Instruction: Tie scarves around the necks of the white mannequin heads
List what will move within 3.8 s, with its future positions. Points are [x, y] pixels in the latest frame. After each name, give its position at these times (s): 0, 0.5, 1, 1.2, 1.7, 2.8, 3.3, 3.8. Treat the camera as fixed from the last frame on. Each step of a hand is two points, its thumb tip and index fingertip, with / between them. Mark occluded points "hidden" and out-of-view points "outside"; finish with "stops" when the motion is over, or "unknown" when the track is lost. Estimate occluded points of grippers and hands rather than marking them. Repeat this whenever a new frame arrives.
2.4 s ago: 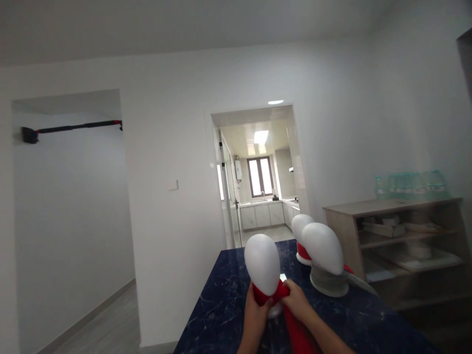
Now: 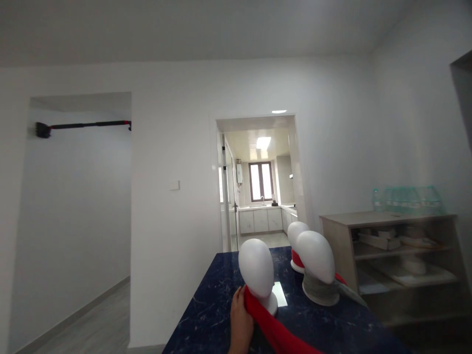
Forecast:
dark red scarf: [271, 327] [278, 338] [279, 340] outside [294, 353] [343, 266] [311, 272] [285, 314]
left hand: [247, 304]/[246, 288] [198, 315]/[205, 300] [172, 343]/[185, 337] outside/[230, 338] [300, 307]/[308, 307] [241, 202]/[244, 188] [249, 237]/[253, 227] [265, 286]/[271, 278]

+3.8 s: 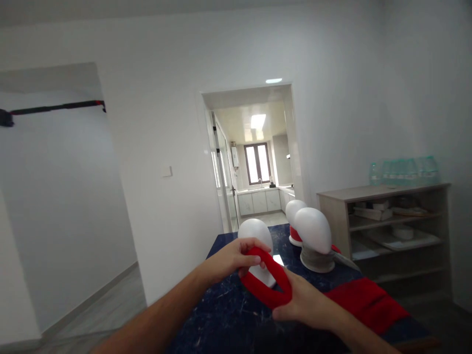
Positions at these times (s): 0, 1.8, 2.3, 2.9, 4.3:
white mannequin head: [255, 239] [255, 239] [257, 252] [257, 253] [212, 237]
dark red scarf: [284, 285] [307, 284] [315, 283] [306, 278] [294, 281]
left hand: [263, 262]/[270, 254] [271, 299]/[279, 280] [263, 283]/[265, 282] [270, 290]/[252, 261] [212, 243]/[205, 245]

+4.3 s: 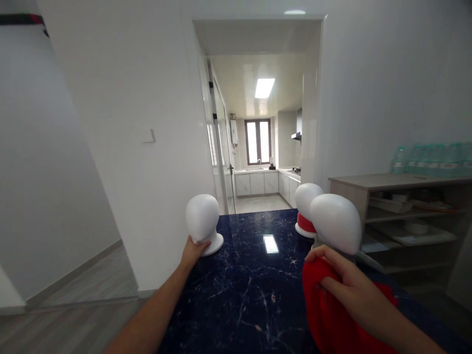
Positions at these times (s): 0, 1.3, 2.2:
dark red scarf: [330, 310] hidden [241, 267]
gray scarf: [354, 258] [354, 258] [332, 257]
right hand: [323, 281]/[310, 266] [302, 271]/[294, 265] [345, 259]/[339, 243]

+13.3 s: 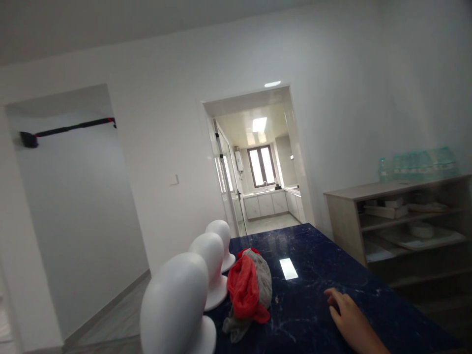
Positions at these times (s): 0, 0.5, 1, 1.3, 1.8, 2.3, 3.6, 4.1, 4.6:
white mannequin head: hidden [176, 304] [176, 304] [176, 304] [176, 304] [176, 304] [176, 304] [222, 288] [267, 272]
coral red sheer scarf: [244, 288] [244, 288] [243, 280] [246, 265] [241, 272] stops
right hand: [332, 307]/[324, 296] [333, 306]/[325, 296] [339, 274]/[340, 266] stops

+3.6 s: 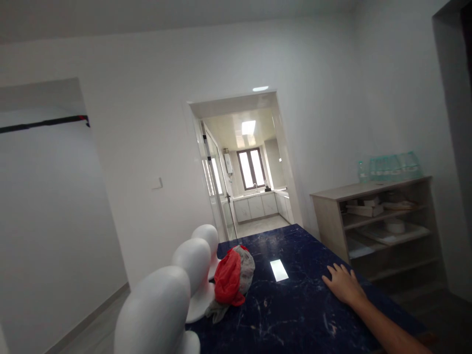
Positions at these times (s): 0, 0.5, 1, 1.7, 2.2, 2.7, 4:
white mannequin head: [155, 319] [207, 297] [255, 278] [269, 260] stops
coral red sheer scarf: [228, 278] [228, 278] [228, 278] [228, 278] [225, 272] [221, 264] [242, 237]

